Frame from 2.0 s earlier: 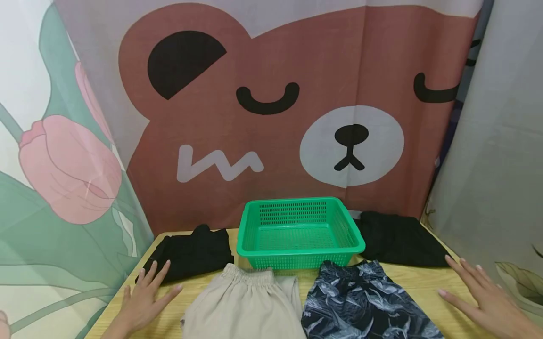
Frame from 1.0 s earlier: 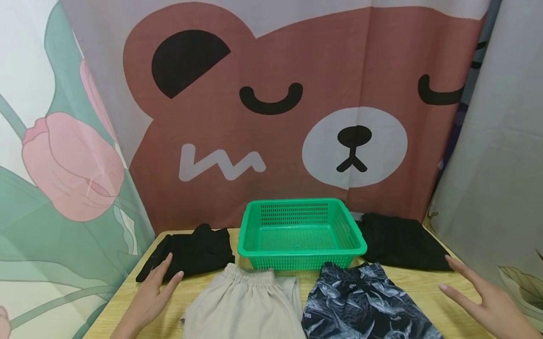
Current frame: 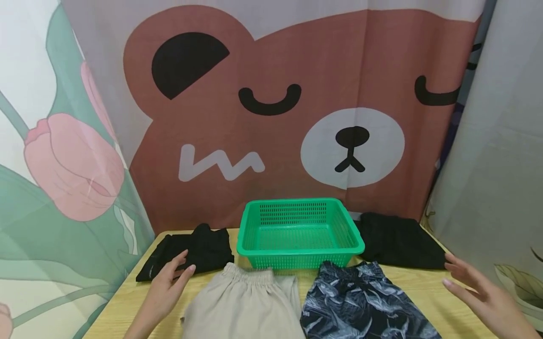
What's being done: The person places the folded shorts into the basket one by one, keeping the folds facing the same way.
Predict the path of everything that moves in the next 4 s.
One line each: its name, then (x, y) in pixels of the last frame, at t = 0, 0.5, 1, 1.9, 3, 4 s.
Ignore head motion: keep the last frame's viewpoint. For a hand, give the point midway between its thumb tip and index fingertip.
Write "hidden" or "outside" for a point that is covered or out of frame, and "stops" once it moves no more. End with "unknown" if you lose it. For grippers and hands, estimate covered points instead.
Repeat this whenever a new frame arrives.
left hand: (193, 257) (206, 262) (220, 267) (249, 277) (278, 298) (300, 310)
right hand: (449, 263) (443, 266) (435, 269) (428, 274) (415, 287) (413, 302)

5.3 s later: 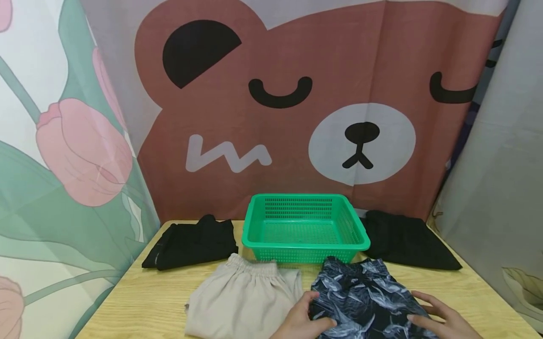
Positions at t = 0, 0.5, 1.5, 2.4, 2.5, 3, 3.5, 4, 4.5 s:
left hand: (329, 307) (331, 302) (344, 299) (344, 300) (343, 301) (344, 303) (342, 303) stops
right hand: (412, 304) (409, 305) (404, 298) (396, 298) (397, 297) (400, 296) (400, 296) (403, 292) (404, 292)

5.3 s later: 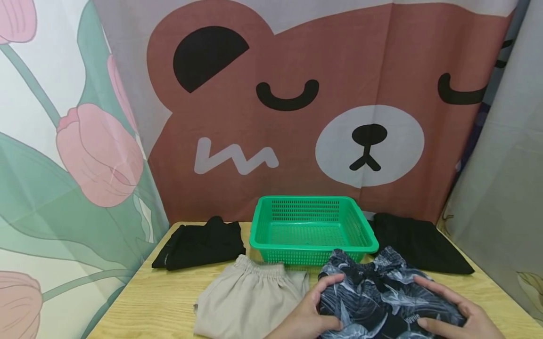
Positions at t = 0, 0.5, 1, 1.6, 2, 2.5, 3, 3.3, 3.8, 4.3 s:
dark blue leaf-patterned shorts: (382, 303) (380, 298) (375, 293) (364, 288) (353, 281) (343, 275) (335, 268) (332, 265) (328, 257) (324, 250)
left hand: (347, 301) (341, 293) (335, 285) (325, 276) (315, 267) (309, 261) (303, 255) (301, 253) (297, 245) (293, 237)
right hand: (418, 294) (415, 288) (411, 280) (401, 274) (388, 267) (376, 261) (367, 254) (365, 253) (362, 246) (359, 240)

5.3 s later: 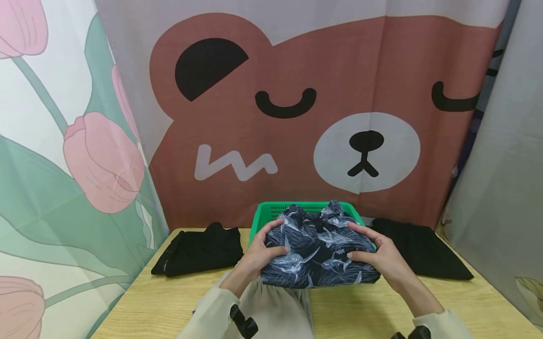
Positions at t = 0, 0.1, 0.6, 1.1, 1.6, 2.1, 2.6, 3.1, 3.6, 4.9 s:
dark blue leaf-patterned shorts: (319, 248) (319, 247) (316, 242) (315, 237) (313, 232) (312, 229) stops
left hand: (289, 234) (288, 233) (288, 228) (288, 223) (288, 219) (288, 215) (288, 212) (288, 213) (288, 212) (286, 222)
right hand: (351, 238) (350, 237) (348, 233) (346, 229) (345, 224) (342, 219) (342, 217) (338, 217) (338, 216) (335, 223)

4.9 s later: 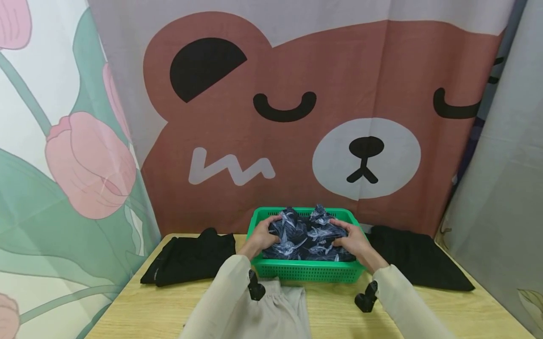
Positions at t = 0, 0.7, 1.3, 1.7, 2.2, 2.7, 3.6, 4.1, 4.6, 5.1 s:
left hand: (283, 229) (283, 234) (285, 239) (285, 242) (285, 244) (284, 243) (282, 239) (282, 236) (285, 235) (286, 233)
right hand: (334, 231) (330, 239) (331, 243) (331, 245) (332, 247) (331, 244) (331, 242) (329, 238) (331, 235) (333, 235)

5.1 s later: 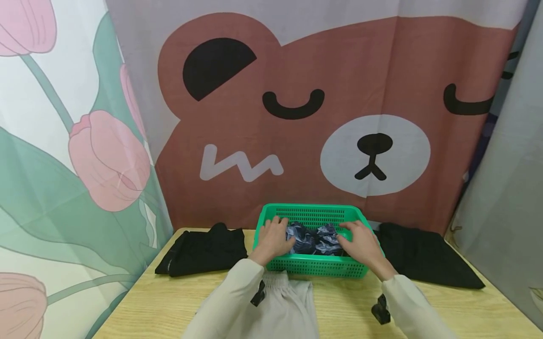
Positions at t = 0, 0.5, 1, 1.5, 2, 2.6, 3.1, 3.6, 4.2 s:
left hand: (293, 228) (296, 228) (295, 227) (294, 227) (288, 228) (272, 231) (255, 241) (245, 251) (233, 266)
right hand: (340, 231) (341, 232) (340, 232) (337, 233) (338, 234) (339, 239) (339, 248) (334, 260) (328, 274)

